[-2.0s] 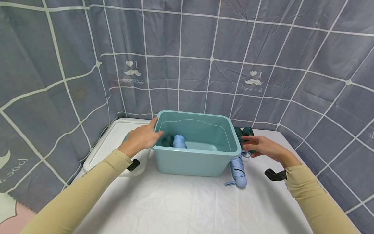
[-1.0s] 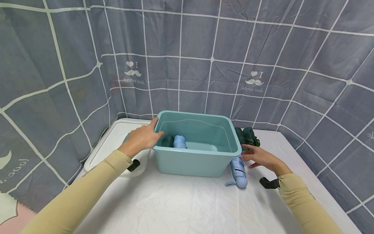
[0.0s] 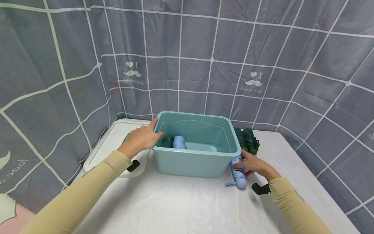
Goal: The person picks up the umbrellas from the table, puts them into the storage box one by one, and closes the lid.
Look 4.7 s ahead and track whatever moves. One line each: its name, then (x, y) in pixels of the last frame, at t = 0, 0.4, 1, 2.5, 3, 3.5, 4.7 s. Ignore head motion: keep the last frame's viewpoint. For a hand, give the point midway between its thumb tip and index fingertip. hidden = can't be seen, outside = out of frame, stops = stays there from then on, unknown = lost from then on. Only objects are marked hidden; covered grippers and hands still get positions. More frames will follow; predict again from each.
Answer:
light blue folded umbrella: (238, 172) (238, 172) (240, 173) (250, 159) (254, 151) (255, 143) (243, 127)
right hand: (232, 158) (232, 159) (234, 159) (247, 149) (250, 140) (252, 131) (238, 115)

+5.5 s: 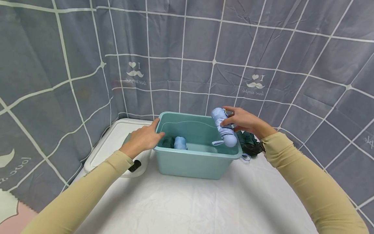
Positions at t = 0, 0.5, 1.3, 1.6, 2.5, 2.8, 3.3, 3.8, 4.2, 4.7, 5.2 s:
light blue folded umbrella: (224, 127) (214, 131) (203, 137) (200, 137) (195, 142) (194, 144) stops
right hand: (219, 115) (208, 119) (197, 128) (194, 128) (188, 139) (188, 144) (187, 145) (186, 146) (186, 144) (189, 134) (195, 129)

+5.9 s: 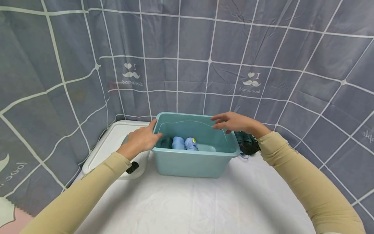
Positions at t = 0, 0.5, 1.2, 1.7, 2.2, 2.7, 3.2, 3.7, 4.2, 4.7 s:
right hand: (210, 124) (224, 122) (235, 124) (241, 127) (246, 129) (249, 128) (251, 128) (251, 130) (250, 134) (248, 137)

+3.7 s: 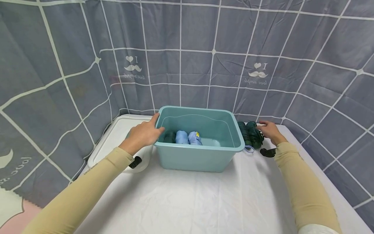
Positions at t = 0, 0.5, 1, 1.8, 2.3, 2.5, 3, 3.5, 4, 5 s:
dark green folded umbrella: (255, 135) (255, 135) (254, 135) (255, 137) (257, 138) (259, 138) (263, 138) (265, 135) (266, 131) (265, 122)
right hand: (256, 124) (255, 128) (253, 132) (254, 133) (257, 134) (259, 134) (263, 133) (265, 130) (265, 125) (264, 116)

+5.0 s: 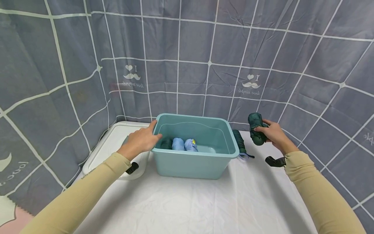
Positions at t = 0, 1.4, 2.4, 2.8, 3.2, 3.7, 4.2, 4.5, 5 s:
dark green folded umbrella: (257, 129) (238, 125) (216, 131) (211, 134) (209, 137) (207, 140) (204, 142) (206, 144) (204, 147)
right hand: (257, 123) (236, 119) (211, 125) (206, 128) (203, 132) (200, 139) (198, 141) (199, 142) (197, 145)

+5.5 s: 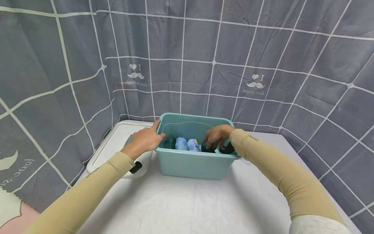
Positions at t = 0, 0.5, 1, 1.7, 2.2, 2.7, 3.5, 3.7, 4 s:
right hand: (203, 145) (205, 136) (213, 129) (228, 120) (238, 120) (241, 124) (242, 131) (242, 132) (242, 134)

